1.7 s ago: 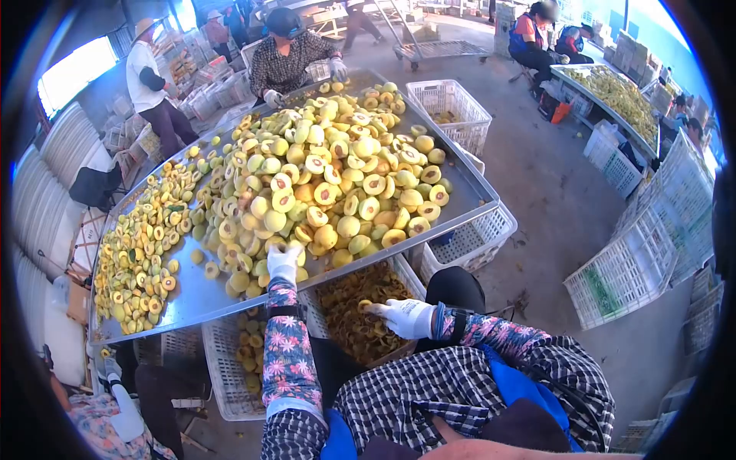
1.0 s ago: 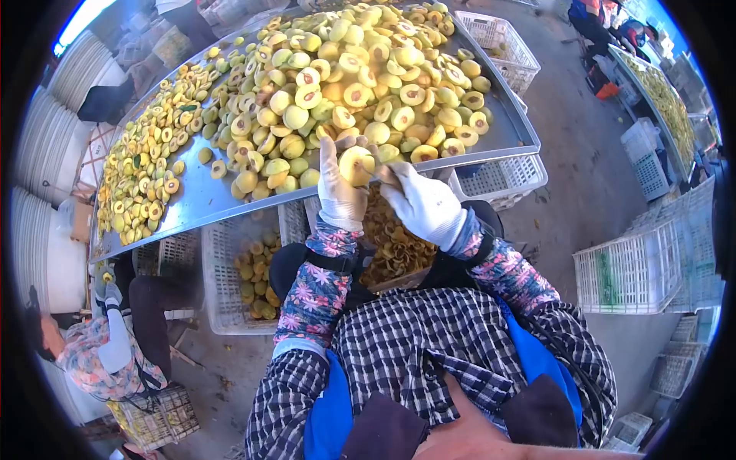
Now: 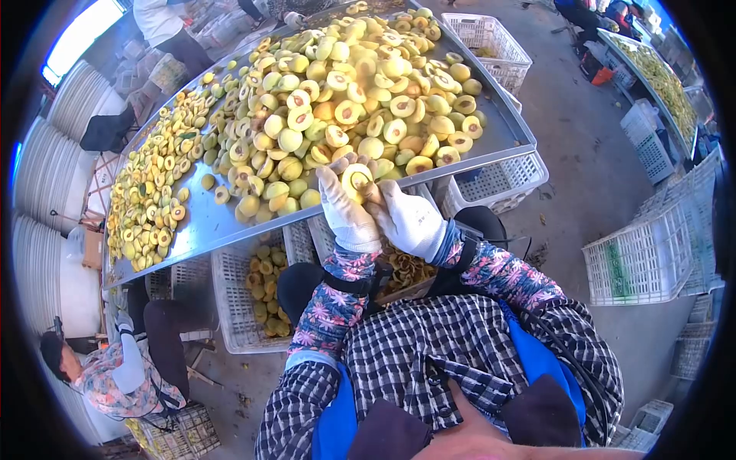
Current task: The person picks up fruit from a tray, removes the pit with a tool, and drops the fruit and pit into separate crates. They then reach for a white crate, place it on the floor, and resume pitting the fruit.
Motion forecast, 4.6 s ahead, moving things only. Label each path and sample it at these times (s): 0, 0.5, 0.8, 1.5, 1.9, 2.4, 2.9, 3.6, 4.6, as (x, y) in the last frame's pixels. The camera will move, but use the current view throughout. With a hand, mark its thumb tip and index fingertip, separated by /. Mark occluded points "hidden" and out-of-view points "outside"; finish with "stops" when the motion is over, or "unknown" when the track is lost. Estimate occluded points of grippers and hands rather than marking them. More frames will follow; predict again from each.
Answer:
pitting tool: (371, 192) (370, 196) (370, 190) (370, 204) (370, 218) (373, 218) (384, 225) (399, 235) (365, 202)
yellow peach half: (358, 182) (357, 184) (358, 179) (358, 192) (366, 204) (367, 203) (312, 210) hidden hidden
yellow peach half: hidden hidden hidden hidden hidden hidden hidden (317, 147) (353, 189)
left hand: (318, 173)/(343, 165) (322, 174)/(345, 167) (320, 175)/(343, 163) (337, 178)/(351, 177) (347, 176)/(368, 189) (351, 173)/(364, 188) (283, 189)/(299, 190) (325, 150)/(313, 146) (322, 168)/(345, 174)
right hand: (371, 211)/(381, 192) (372, 214)/(379, 197) (371, 209)/(380, 191) (375, 222)/(369, 208) (377, 214)/(377, 235) (374, 229)/(379, 221) (395, 243)/(394, 231) (413, 254)/(399, 229) (371, 220)/(373, 199)

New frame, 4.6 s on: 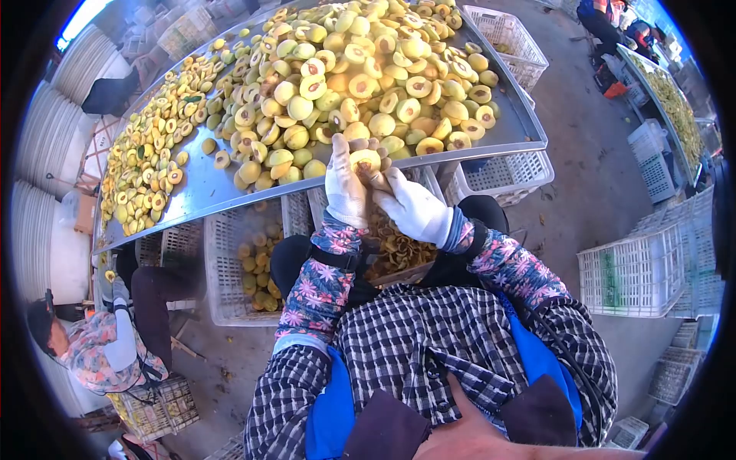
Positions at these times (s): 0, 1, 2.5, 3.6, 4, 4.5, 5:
pitting tool: (375, 178) (394, 213) (395, 181) (385, 205) (412, 238) (408, 236) (385, 176)
yellow peach half: (365, 163) (332, 179) hidden hidden hidden hidden hidden
yellow peach half: hidden hidden (366, 171) (381, 197) hidden hidden hidden
yellow peach half: hidden hidden hidden hidden hidden (351, 119) (356, 166)
left hand: (334, 138)/(357, 146) (298, 155)/(317, 156) (323, 148)/(358, 140) (363, 155)/(383, 179) (270, 183)/(264, 184) (370, 134)/(337, 108) (328, 154)/(351, 141)
right hand: (380, 198)/(384, 176) (405, 235)/(401, 218) (400, 203)/(408, 179) (401, 215)/(391, 228) (421, 254)/(415, 240) (425, 256)/(409, 235) (393, 201)/(399, 169)

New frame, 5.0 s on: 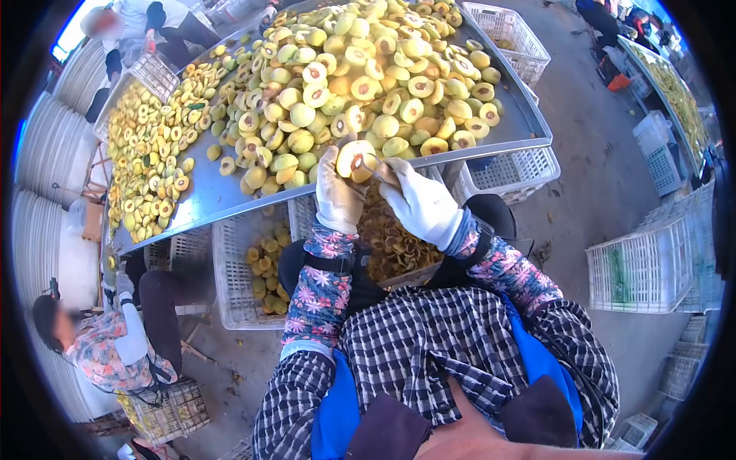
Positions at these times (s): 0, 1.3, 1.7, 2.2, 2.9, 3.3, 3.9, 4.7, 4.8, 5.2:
pitting tool: (381, 170) (387, 196) (409, 240) (408, 230) (381, 177) (383, 188) (384, 207) (407, 211) (410, 210) (395, 182)
yellow peach half: (357, 161) (344, 182) hidden hidden hidden hidden hidden hidden hidden hidden
yellow peach half: hidden hidden hidden (338, 126) (368, 160) (376, 171) (350, 182) hidden hidden hidden
yellow peach half: hidden hidden hidden hidden hidden hidden hidden (351, 160) (346, 161) (335, 149)
left hand: (330, 150)/(352, 138) (337, 168)/(345, 167) (276, 189)/(254, 178) (337, 133)/(334, 121) (337, 148)/(357, 140) (357, 154)/(369, 152) (326, 159)/(340, 163) (360, 167)/(339, 154) (353, 157)/(334, 146) (314, 139)/(330, 130)
right hand: (388, 193)/(393, 164) (400, 208)/(390, 223) (419, 254)/(406, 235) (412, 247)/(407, 221) (383, 198)/(393, 167) (384, 207)/(386, 187) (396, 222)/(386, 230) (409, 239)/(406, 205) (411, 233)/(404, 200) (397, 199)/(400, 177)

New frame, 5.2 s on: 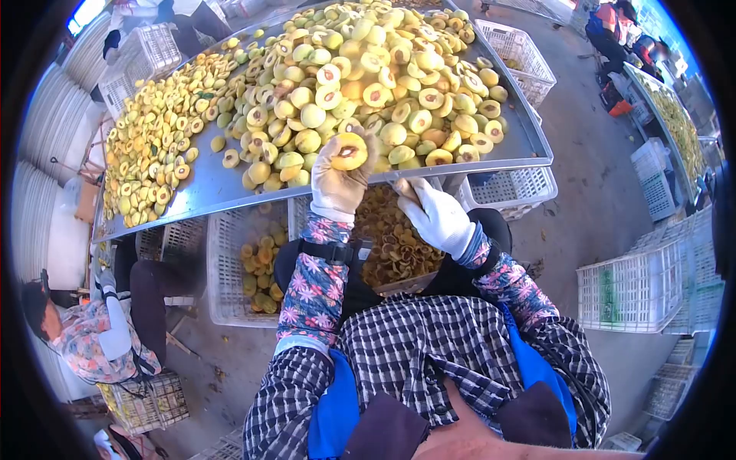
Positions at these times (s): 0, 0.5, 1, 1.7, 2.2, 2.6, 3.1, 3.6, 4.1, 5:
pitting tool: (404, 189) (390, 180) (401, 188) (396, 200) (397, 195) (398, 200) (396, 203) (397, 196) (398, 202) (403, 230)
yellow peach half: (347, 151) (374, 168) (382, 183) (388, 184) (391, 184) (393, 182) (392, 182) (388, 187) (393, 179) (281, 204)
left hand: (328, 139)/(345, 131) (350, 155)/(364, 137) (355, 152)/(390, 158) (372, 161)/(382, 168) (375, 157)/(390, 169) (377, 158)/(387, 168) (384, 162)/(390, 171) (367, 159)/(382, 171) (388, 171)/(390, 172) (275, 180)/(281, 184)
right hand: (404, 205)/(409, 184) (391, 201)/(402, 177) (407, 206)/(409, 181) (394, 217)/(401, 206) (402, 208)/(391, 211) (398, 218)/(400, 211) (397, 213)/(395, 227) (404, 202)/(395, 215) (398, 221)/(396, 219) (410, 245)/(401, 223)

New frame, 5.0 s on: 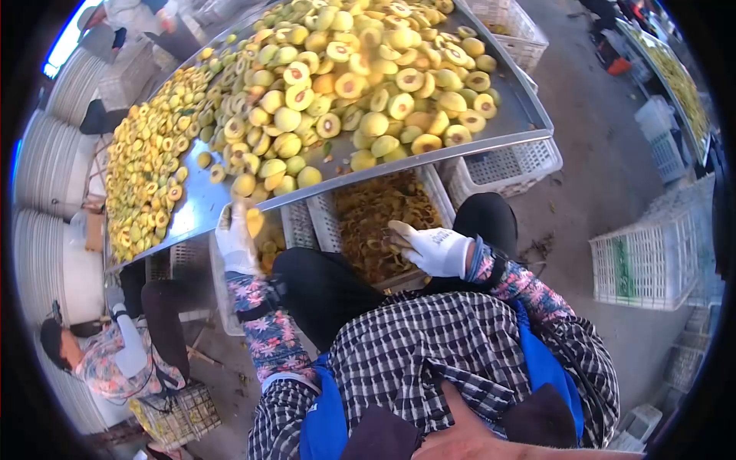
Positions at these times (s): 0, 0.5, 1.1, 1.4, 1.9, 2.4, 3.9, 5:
pitting tool: (398, 236) (397, 245) (385, 201) (351, 196) (357, 201) (374, 208) (387, 204) (390, 214)
yellow peach half: hidden (345, 73) (312, 160) (332, 181) (340, 191) (357, 197) (367, 201) (373, 206)
left hand: (242, 198)/(251, 198) (352, 83)/(342, 67) (299, 152)/(309, 149) (306, 175)/(326, 163) (303, 175)/(333, 166) (327, 168)/(356, 178) (341, 163)/(368, 173) (357, 166)/(382, 186)
right hand: (406, 253)/(395, 226) (410, 261)/(392, 236) (391, 224)/(390, 192) (357, 217)/(361, 186) (364, 220)/(367, 198) (377, 225)/(384, 206) (392, 221)/(394, 198) (396, 230)/(400, 211)

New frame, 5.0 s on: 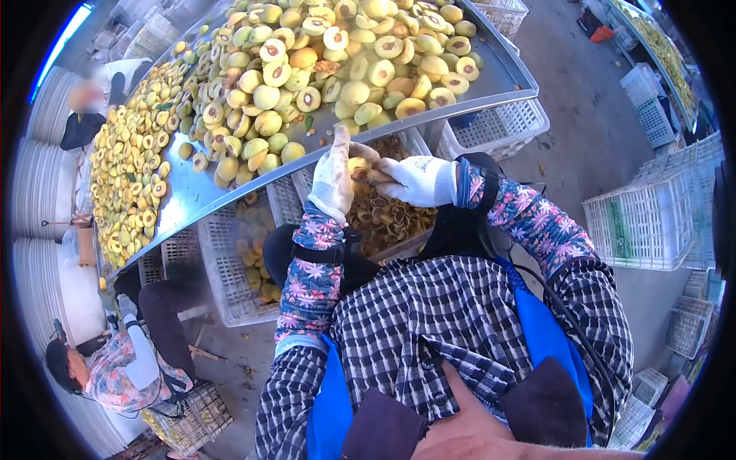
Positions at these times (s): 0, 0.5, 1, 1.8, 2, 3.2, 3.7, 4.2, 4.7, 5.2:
pitting tool: (375, 176) (371, 168) (358, 169) (374, 201) (373, 206) (385, 220) (391, 209) (380, 161) (338, 143) (350, 159)
yellow peach half: hidden hidden hidden hidden hidden hidden (297, 94) (290, 113) (320, 134) (329, 149)
left hand: (339, 129)/(365, 149) (320, 142)/(351, 139) (304, 138)/(354, 135) (230, 174)/(231, 173) (274, 121)/(268, 108) (319, 126)/(313, 112) (305, 113)/(300, 102) (274, 103)/(290, 99) (272, 127)/(308, 115) (283, 136)/(322, 128)
right hand: (383, 191)/(385, 173) (371, 177)/(374, 181) (364, 175)/(376, 199) (383, 216)/(376, 197) (386, 221)/(374, 203) (400, 235)/(385, 214) (401, 229)/(383, 205) (379, 180)/(378, 159) (342, 164)/(350, 136) (355, 178)/(358, 160)

